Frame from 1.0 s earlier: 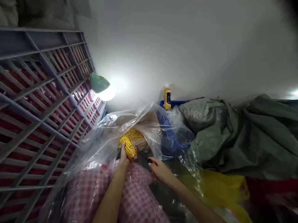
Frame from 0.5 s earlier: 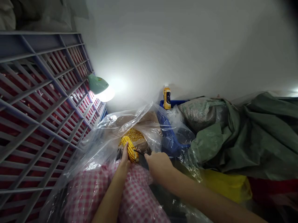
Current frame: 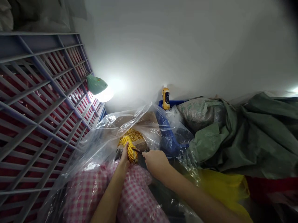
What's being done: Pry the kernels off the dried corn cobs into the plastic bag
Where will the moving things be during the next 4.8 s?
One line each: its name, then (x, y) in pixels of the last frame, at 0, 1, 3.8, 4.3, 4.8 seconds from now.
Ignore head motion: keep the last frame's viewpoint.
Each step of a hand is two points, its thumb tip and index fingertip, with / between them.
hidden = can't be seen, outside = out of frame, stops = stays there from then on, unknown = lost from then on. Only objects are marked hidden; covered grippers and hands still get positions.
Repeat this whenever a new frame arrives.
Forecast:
orange-handled screwdriver: (143, 154) (146, 162) (141, 158) (140, 156) (138, 155)
right hand: (148, 162)/(145, 159) (148, 167)/(144, 158) (138, 157)/(134, 156) (136, 157)/(133, 156) (134, 156)/(131, 155)

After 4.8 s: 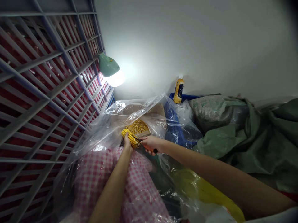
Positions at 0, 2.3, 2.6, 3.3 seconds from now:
orange-handled screwdriver: (145, 144) (153, 144) (149, 142) (145, 142)
right hand: (141, 145)/(137, 142) (149, 141)/(145, 137) (146, 144)/(142, 140) (143, 144)/(139, 141)

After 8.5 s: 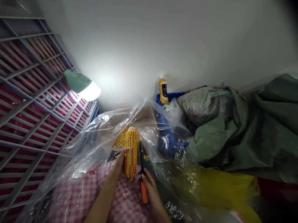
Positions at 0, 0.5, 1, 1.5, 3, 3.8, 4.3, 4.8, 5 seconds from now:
left hand: (129, 149)/(133, 146) (128, 149)/(133, 146) (127, 150)/(132, 146) (127, 148)/(133, 145) (126, 146)/(132, 145) (127, 148)/(132, 146) (125, 144)/(132, 144) (121, 143)/(128, 142) (120, 143)/(129, 142)

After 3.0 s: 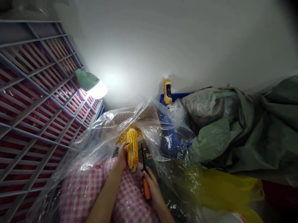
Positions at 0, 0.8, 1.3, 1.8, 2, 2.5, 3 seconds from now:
orange-handled screwdriver: (145, 173) (145, 173) (145, 173) (145, 174) (146, 174) (140, 169) (140, 170)
left hand: (130, 143)/(136, 142) (131, 145)/(136, 143) (130, 141)/(136, 141) (126, 140)/(132, 139) stops
right hand: (143, 170)/(144, 168) (143, 170)/(144, 167) (144, 171)/(145, 168) (144, 184)/(145, 170) (145, 183)/(144, 168) (143, 180)/(140, 166) (142, 180)/(139, 166)

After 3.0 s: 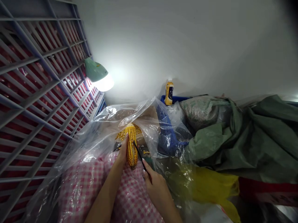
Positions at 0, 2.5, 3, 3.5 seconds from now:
orange-handled screwdriver: (143, 164) hidden hidden (141, 148)

